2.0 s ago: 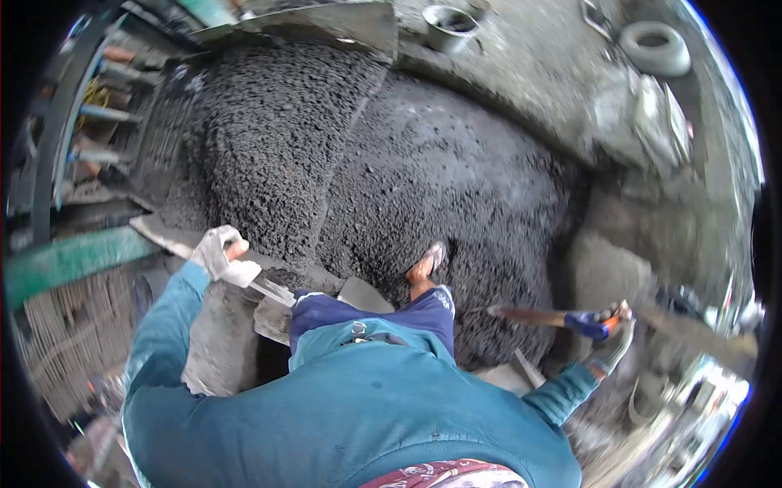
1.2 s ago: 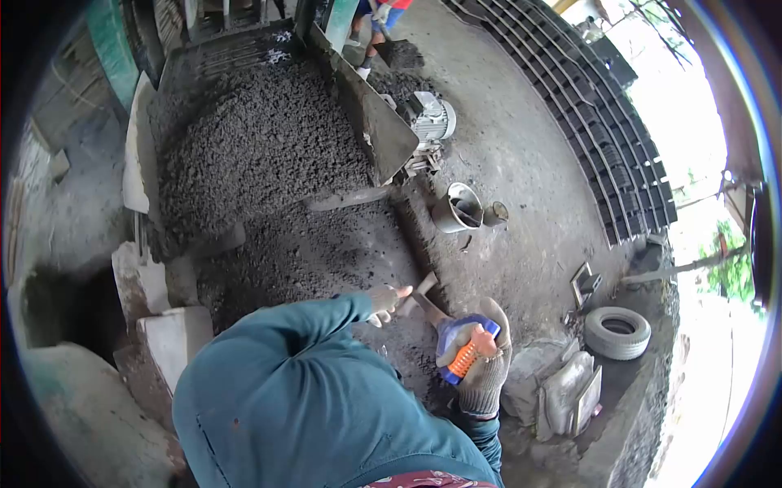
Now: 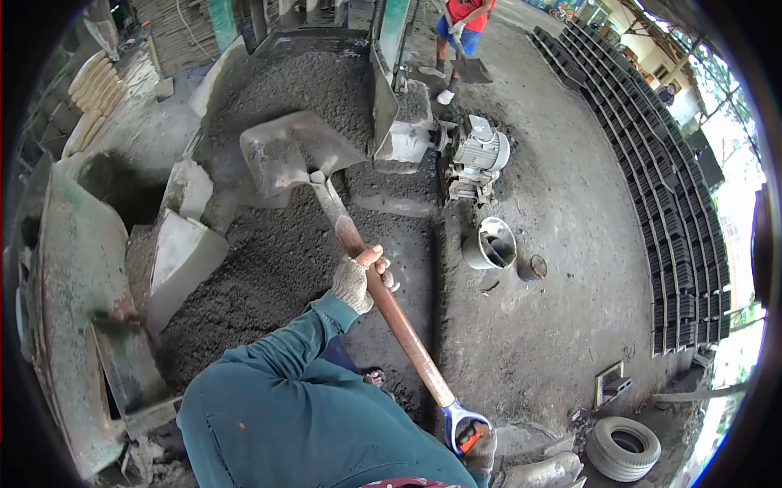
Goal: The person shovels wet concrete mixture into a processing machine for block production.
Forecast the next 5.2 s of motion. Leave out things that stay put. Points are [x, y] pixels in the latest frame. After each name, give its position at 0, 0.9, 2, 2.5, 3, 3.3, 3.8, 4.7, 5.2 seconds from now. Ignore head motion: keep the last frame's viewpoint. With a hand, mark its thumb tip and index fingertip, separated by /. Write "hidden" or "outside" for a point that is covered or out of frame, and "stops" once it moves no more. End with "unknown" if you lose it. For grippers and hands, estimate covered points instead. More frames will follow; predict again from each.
shovel with wooden shaft and blue-orange D-grip: [364, 262] [331, 148] [357, 277] [339, 184] [371, 123] [403, 132] [361, 74] [347, 167] [338, 279]
left hand: [379, 250]/[374, 258] [330, 90]/[326, 97] [345, 249]/[367, 271] [328, 138]/[346, 161] [342, 78]/[362, 97] [352, 94]/[381, 105] [309, 99]/[348, 92] [338, 133]/[341, 140] [320, 259]/[322, 267]
right hand: [479, 431]/[474, 434] [405, 273]/[406, 269] [422, 444]/[415, 444] [393, 337]/[387, 340] [560, 314]/[542, 295] [663, 286]/[670, 280] unknown

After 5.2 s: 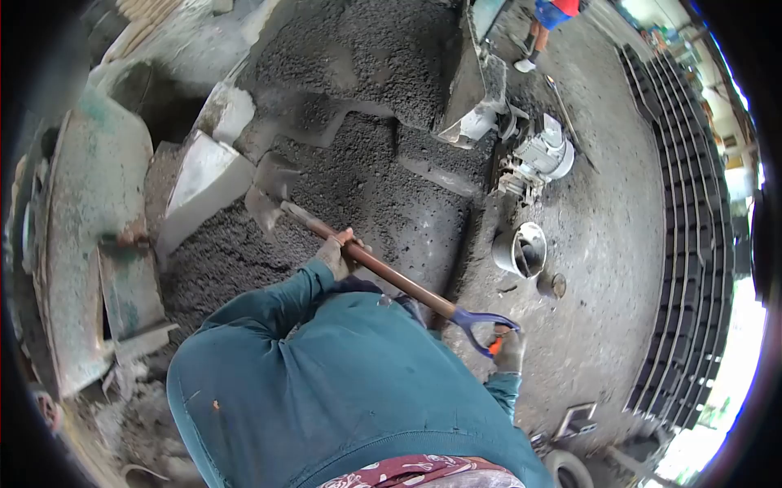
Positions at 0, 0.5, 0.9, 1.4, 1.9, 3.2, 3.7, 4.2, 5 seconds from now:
shovel with wooden shaft and blue-orange D-grip: [364, 259] [371, 183] [341, 142] [333, 241] [260, 398] [337, 367] [278, 450] [354, 433] [303, 385]
left hand: [351, 231]/[351, 239] [373, 169]/[373, 175] [355, 152]/[352, 153] [301, 226]/[317, 229] [206, 405]/[215, 387] [321, 365]/[323, 363] outside [427, 485]/[431, 475] [351, 464]/[361, 460]
right hand: [501, 327]/[501, 327] [425, 239]/[426, 242] [363, 185]/[363, 182] [448, 245]/[449, 230] [409, 337]/[410, 331] [358, 375]/[350, 355] [255, 360]/[255, 356] [345, 446]/[349, 449] [284, 373]/[286, 371]

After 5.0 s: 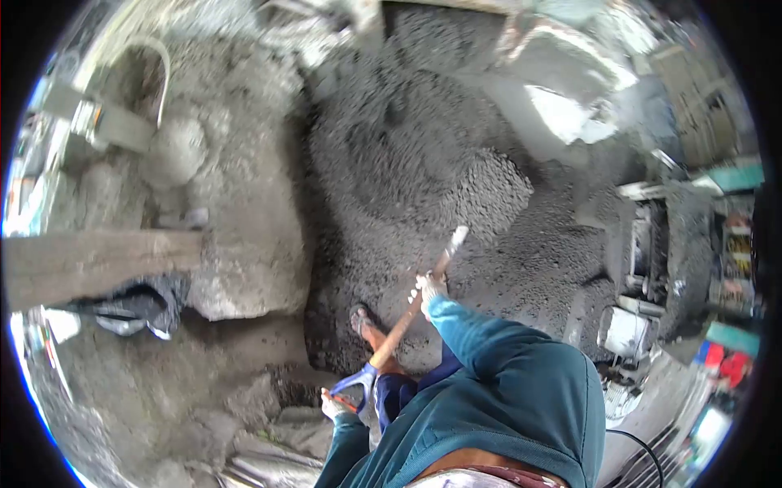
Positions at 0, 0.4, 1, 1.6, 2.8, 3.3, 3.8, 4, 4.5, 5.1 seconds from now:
shovel with wooden shaft and blue-orange D-grip: [415, 305] [603, 263] [522, 261] [372, 285] [680, 296] [586, 379] [561, 423] [542, 422] [545, 407] [578, 396]
left hand: [320, 388]/[334, 397] [446, 289]/[459, 307] [359, 317]/[377, 327] [298, 356]/[304, 361] [615, 353]/[623, 340] [411, 371]/[422, 366] outside/[559, 482] [612, 417]/[599, 416] [568, 386]/[563, 382] [561, 388]/[560, 383]
right hand: [419, 275]/[420, 276] [628, 231]/[623, 234] [557, 218]/[552, 220] [380, 254]/[380, 260] [690, 270]/[688, 267] [560, 378]/[570, 367] [549, 384]/[547, 384] [566, 401]/[562, 402] outside [571, 437]/[568, 433]

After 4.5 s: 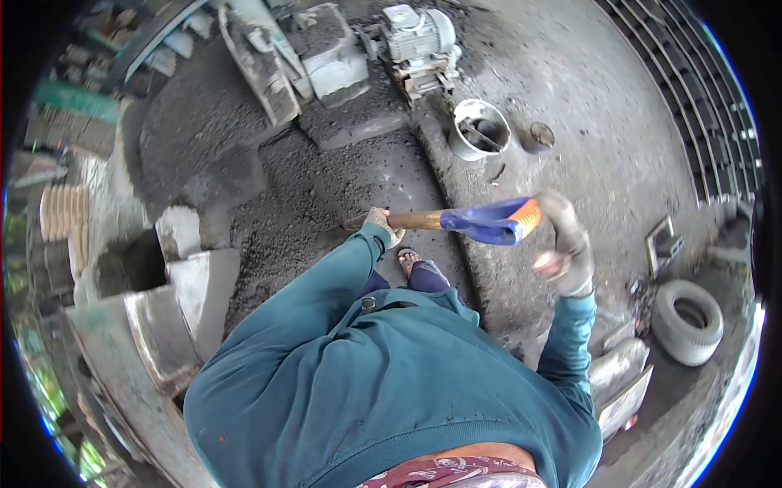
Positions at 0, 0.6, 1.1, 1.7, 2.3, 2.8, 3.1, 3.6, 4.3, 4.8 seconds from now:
shovel with wooden shaft and blue-orange D-grip: [425, 221] [394, 184] [393, 140] [372, 161] [333, 159] [337, 159] [402, 230] [396, 205] [413, 250] [332, 205]
left hand: [387, 210]/[387, 212] [406, 182]/[401, 186] [400, 132]/[397, 133] [378, 157]/[376, 160] [335, 156]/[333, 161] [338, 153]/[337, 157] [414, 252]/[412, 253] [402, 206]/[398, 207] [425, 255]/[422, 259] [343, 219]/[344, 227]
right hand: [538, 256]/[544, 195] [425, 238]/[424, 239] [408, 155]/[408, 157] [398, 185]/[399, 189] [350, 183]/[356, 180] [364, 190]/[372, 186] [440, 306]/[440, 308] [406, 261]/[411, 262] [461, 306]/[465, 304] [349, 240]/[353, 239]

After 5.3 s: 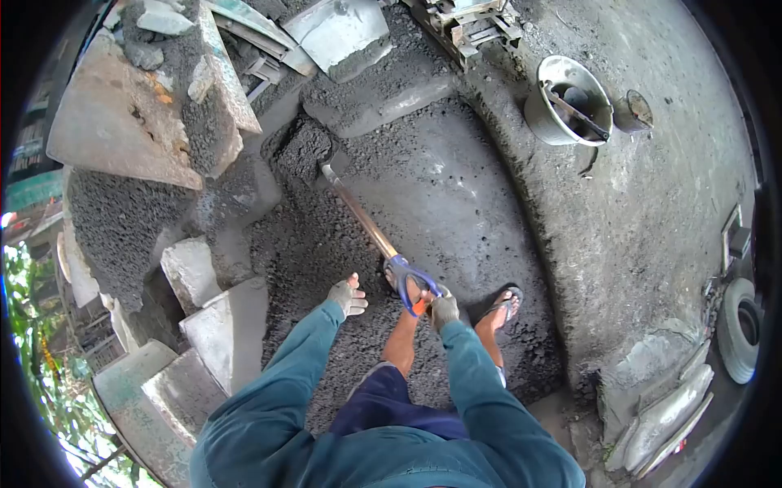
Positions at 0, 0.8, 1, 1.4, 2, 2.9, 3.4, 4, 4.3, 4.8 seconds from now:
shovel with wooden shaft and blue-orange D-grip: [364, 220] [476, 366] [448, 378] [345, 382] [279, 455] [121, 329] [165, 434] [306, 477] [190, 427] hidden
left hand: [353, 270]/[359, 283] [436, 340]/[458, 344] [399, 369]/[405, 369] [276, 409]/[284, 408] [195, 476]/[211, 475] [91, 233]/[95, 246] [85, 337]/[92, 350] outside [130, 302]/[136, 299] unknown
right hand: [422, 294]/[427, 288] [630, 393]/[628, 395] [642, 377]/[641, 376] [604, 342]/[598, 337] [536, 440]/[538, 427] outside outside outside outside unknown

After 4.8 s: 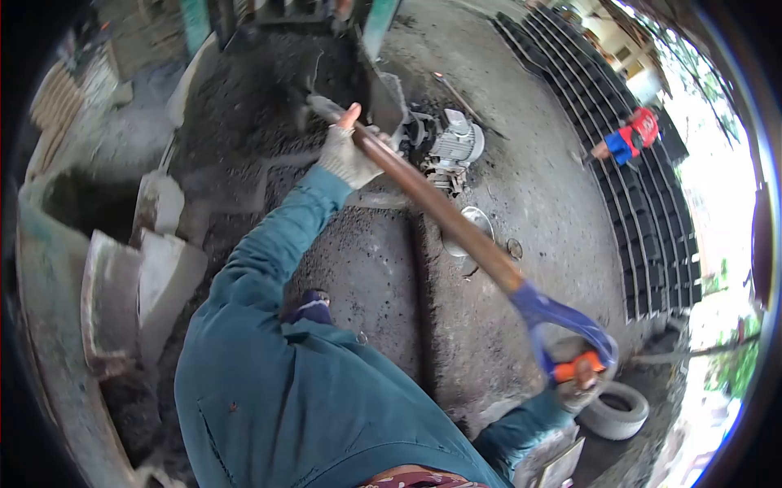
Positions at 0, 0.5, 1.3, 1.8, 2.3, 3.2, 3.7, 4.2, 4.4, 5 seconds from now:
shovel with wooden shaft and blue-orange D-grip: [422, 193] [381, 139] [357, 214] [382, 359] [374, 410] [363, 413] [337, 375] [323, 410] [366, 408] [377, 408]
left hand: [353, 107]/[373, 129] [295, 138]/[356, 142] [327, 176]/[331, 185] [332, 373]/[337, 374] outside/[401, 476] [433, 450]/[437, 446] [415, 445]/[423, 434] [392, 468]/[395, 460] [462, 446]/[464, 439] [447, 437]/[449, 433]

